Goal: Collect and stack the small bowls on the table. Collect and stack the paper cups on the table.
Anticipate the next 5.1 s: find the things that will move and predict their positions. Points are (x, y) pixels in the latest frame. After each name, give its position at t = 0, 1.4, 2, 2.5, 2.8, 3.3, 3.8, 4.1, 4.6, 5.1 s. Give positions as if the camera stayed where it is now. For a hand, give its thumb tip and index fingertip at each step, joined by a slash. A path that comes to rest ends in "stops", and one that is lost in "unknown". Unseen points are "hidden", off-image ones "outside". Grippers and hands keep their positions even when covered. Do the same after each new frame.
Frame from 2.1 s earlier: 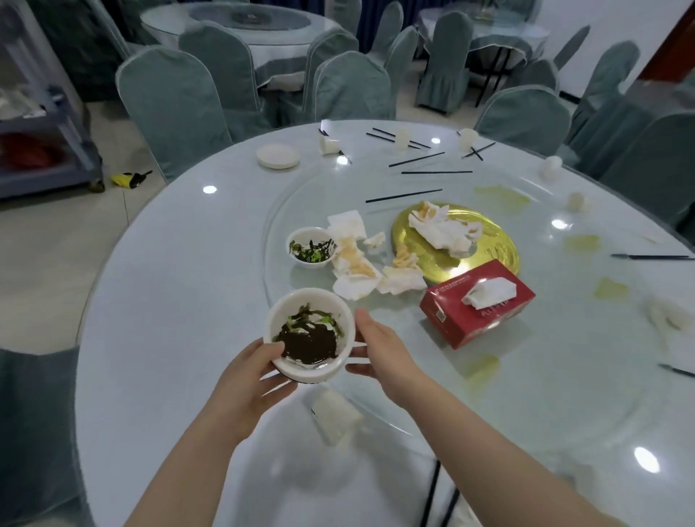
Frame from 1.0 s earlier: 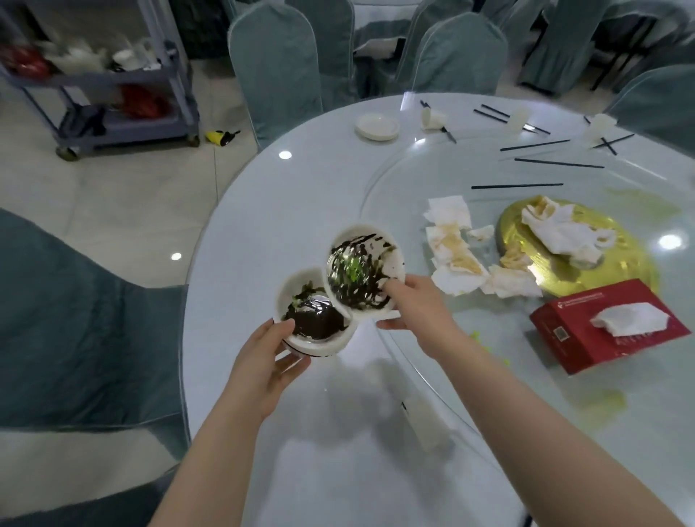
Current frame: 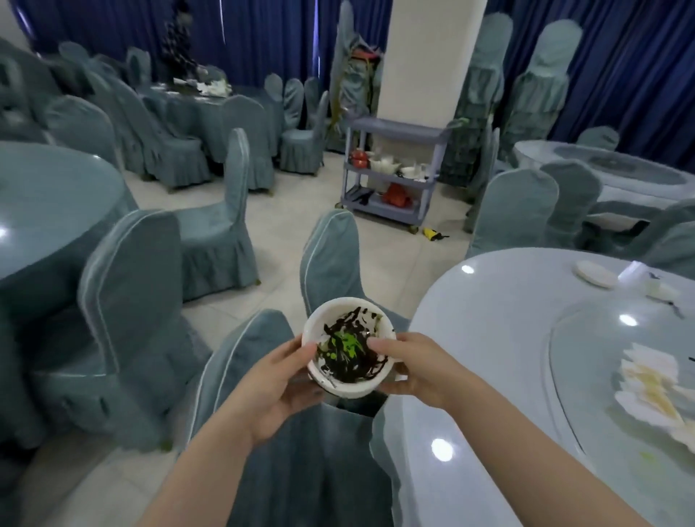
stack of white bowls with dark sauce: (347, 375) (299, 238) (329, 186) (390, 178) (430, 185) (494, 223) (531, 257) (546, 271) (557, 279) (557, 279)
small white bowl with green scraps: (349, 344) (298, 211) (331, 167) (394, 164) (437, 174) (504, 214) (544, 251) (560, 267) (568, 275) (568, 275)
left hand: (318, 350)/(326, 342) (287, 211)/(289, 215) (321, 163)/(324, 166) (386, 155)/(388, 160) (433, 164)/(433, 164) (503, 203)/(504, 207) (552, 241)/(551, 246) (570, 254)/(569, 261) (598, 256)/(605, 263) (660, 275)/(686, 285)
right hand: (364, 347)/(362, 348) (317, 213)/(317, 220) (342, 172)/(343, 176) (408, 168)/(403, 171) (452, 178)/(444, 182) (512, 218)/(506, 216) (547, 252)/(543, 250) (564, 266)/(561, 265) (597, 272)/(601, 284) (616, 290)/(621, 303)

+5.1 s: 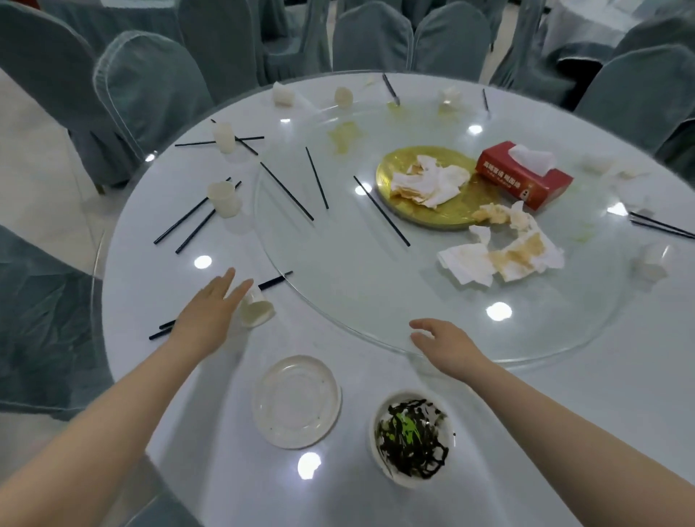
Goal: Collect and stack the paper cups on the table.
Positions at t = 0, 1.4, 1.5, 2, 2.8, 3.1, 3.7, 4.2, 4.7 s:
white paper cup: (254, 308) hidden hidden hidden hidden hidden outside outside outside
right hand: (413, 330)/(410, 319) outside unknown

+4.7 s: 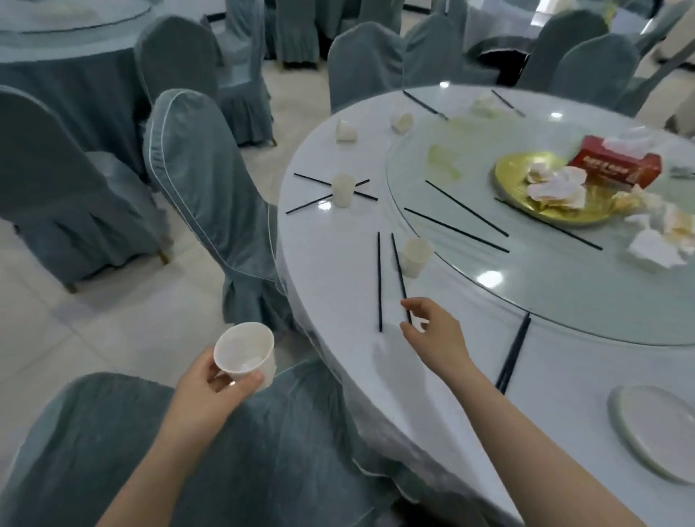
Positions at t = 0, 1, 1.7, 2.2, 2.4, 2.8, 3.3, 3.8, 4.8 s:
white paper cup: (245, 353) (252, 331) outside outside outside outside (81, 131) (215, 109) (150, 68)
white paper cup: (416, 256) (358, 281) outside outside outside outside (96, 138) (223, 114) (161, 74)
white paper cup: (343, 190) (343, 190) (343, 190) (343, 190) (343, 190) (343, 190) (343, 190) (343, 186) (185, 87)
left hand: (260, 378)/(245, 346) (268, 356)/(252, 318) outside outside outside outside (68, 145)/(101, 133) (212, 124)/(221, 105) (146, 82)/(158, 63)
right hand: (404, 324)/(401, 303) (355, 298)/(353, 257) outside outside outside outside (156, 171)/(168, 161) (329, 188)/(353, 178) (174, 83)/(198, 72)

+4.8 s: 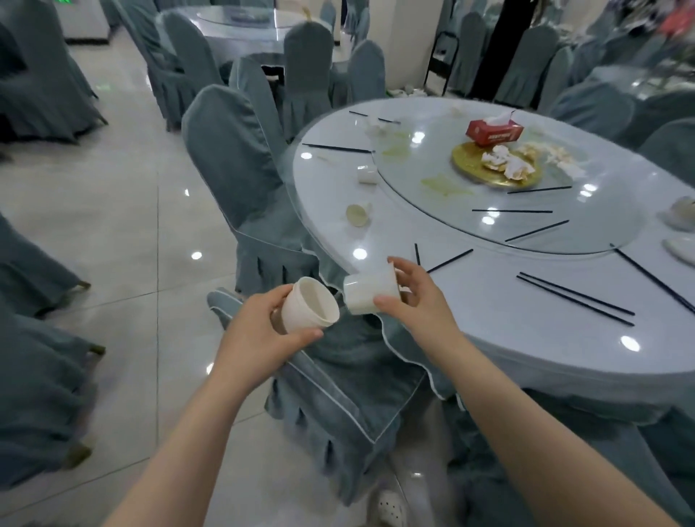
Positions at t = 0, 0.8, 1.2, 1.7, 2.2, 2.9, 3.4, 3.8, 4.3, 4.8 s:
white paper cup: (302, 309) (151, 216) (149, 160) (200, 130) (256, 124) (293, 128) (296, 106) (305, 95) (289, 90) (202, 64)
white paper cup: (314, 303) (165, 214) (159, 158) (206, 130) (261, 124) (297, 130) (301, 108) (309, 96) (294, 90) (206, 63)
white paper cup: (371, 290) (181, 218) (168, 157) (213, 131) (267, 126) (302, 135) (305, 112) (314, 99) (298, 92) (210, 63)
white paper cup: (358, 214) (358, 214) (358, 214) (358, 214) (365, 206) (306, 129) (309, 111) (317, 98) (302, 91) (214, 62)
white paper cup: (368, 175) (368, 175) (368, 175) (368, 175) (368, 175) (368, 175) (368, 175) (369, 173) (354, 161) (276, 118)
left hand: (324, 333)/(310, 290) (171, 231)/(166, 207) (159, 174)/(154, 152) (199, 141)/(205, 127) (256, 132)/(261, 120) (288, 135)/(302, 126) (299, 116)/(305, 102) (307, 106)/(311, 91) (292, 99)/(294, 86) (207, 72)/(204, 58)
right hand: (372, 298)/(387, 258) (187, 217)/(186, 207) (224, 185)/(224, 177) (295, 200)/(304, 194) (351, 207)/(375, 207) (299, 128)/(316, 121) (324, 129)/(334, 122) (359, 165)/(372, 171) (349, 159)/(351, 158) (275, 116)/(272, 111)

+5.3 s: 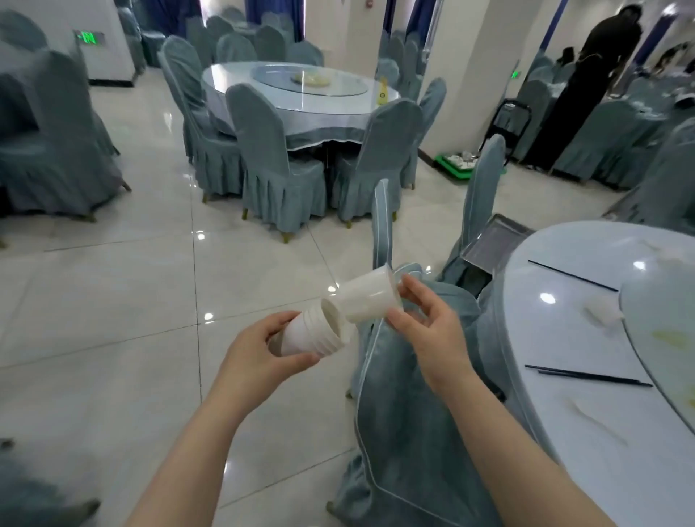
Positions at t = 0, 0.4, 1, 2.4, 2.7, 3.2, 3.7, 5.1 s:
white paper cup: (296, 337) (241, 252) (297, 169) (466, 124) (500, 134) (553, 177) (581, 202) (565, 162)
white paper cup: (311, 331) (252, 249) (304, 168) (470, 125) (503, 135) (556, 179) (584, 205) (567, 163)
white paper cup: (318, 328) (259, 247) (307, 168) (471, 126) (505, 135) (558, 180) (585, 206) (569, 163)
white paper cup: (328, 324) (262, 239) (310, 161) (472, 120) (504, 126) (560, 168) (591, 194) (571, 150)
white paper cup: (367, 296) (277, 248) (317, 172) (478, 133) (511, 143) (562, 189) (588, 217) (572, 170)
white paper cup: (604, 312) (604, 312) (604, 312) (604, 312) (604, 312) (604, 312) (604, 309) (575, 164)
left hand: (319, 358)/(310, 319) (257, 273)/(252, 239) (305, 182)/(305, 162) (463, 133)/(472, 122) (494, 142)/(507, 130) (543, 184)/(560, 176) (569, 208)/(589, 203) (557, 164)/(577, 162)
right hand: (386, 311)/(401, 275) (279, 263)/(280, 229) (338, 193)/(344, 178) (482, 165)/(489, 159) (500, 179)/(507, 173) (547, 246)/(567, 249) (586, 306)/(606, 302) (565, 158)/(589, 157)

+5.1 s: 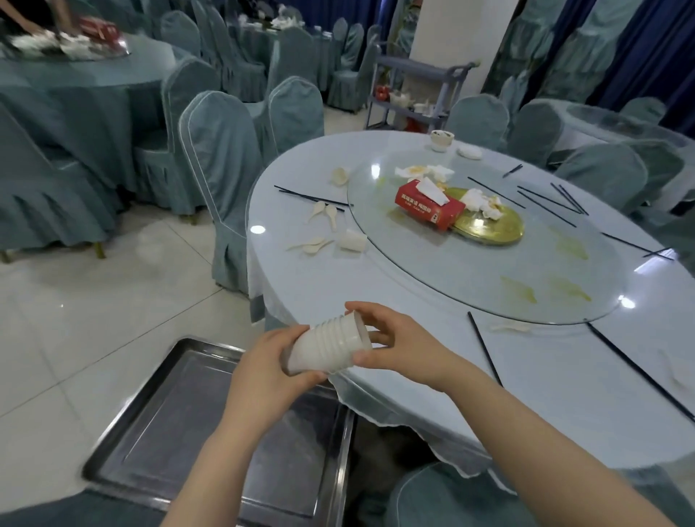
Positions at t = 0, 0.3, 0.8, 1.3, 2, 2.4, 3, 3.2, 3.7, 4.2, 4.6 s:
white paper cup: (303, 353) (306, 328) (300, 288) (282, 289) (80, 471) hidden hidden outside outside outside outside
white paper cup: (317, 349) (316, 324) (308, 284) (287, 283) (99, 444) outside outside outside outside outside outside
white paper cup: (325, 346) (322, 322) (312, 281) (290, 279) (108, 432) outside outside outside outside outside outside
white paper cup: (332, 343) (327, 320) (315, 279) (293, 277) (116, 421) outside outside outside outside outside outside
white paper cup: (340, 340) (333, 318) (319, 277) (296, 274) (124, 410) outside outside outside outside outside outside
white paper cup: (353, 336) (341, 315) (325, 272) (302, 267) (136, 395) outside outside outside outside outside outside
white paper cup: (353, 240) (353, 240) (353, 240) (349, 254) (227, 328) outside outside outside outside outside outside
left hand: (325, 377)/(314, 326) (327, 345)/(315, 306) (318, 298)/(301, 275) (302, 298)/(284, 274) (146, 462)/(82, 438) unknown
right hand: (351, 359)/(345, 305) (342, 328)/(335, 297) (351, 255)/(348, 250) (355, 256)/(346, 245) (234, 356)/(220, 300) outside outside outside outside outside outside

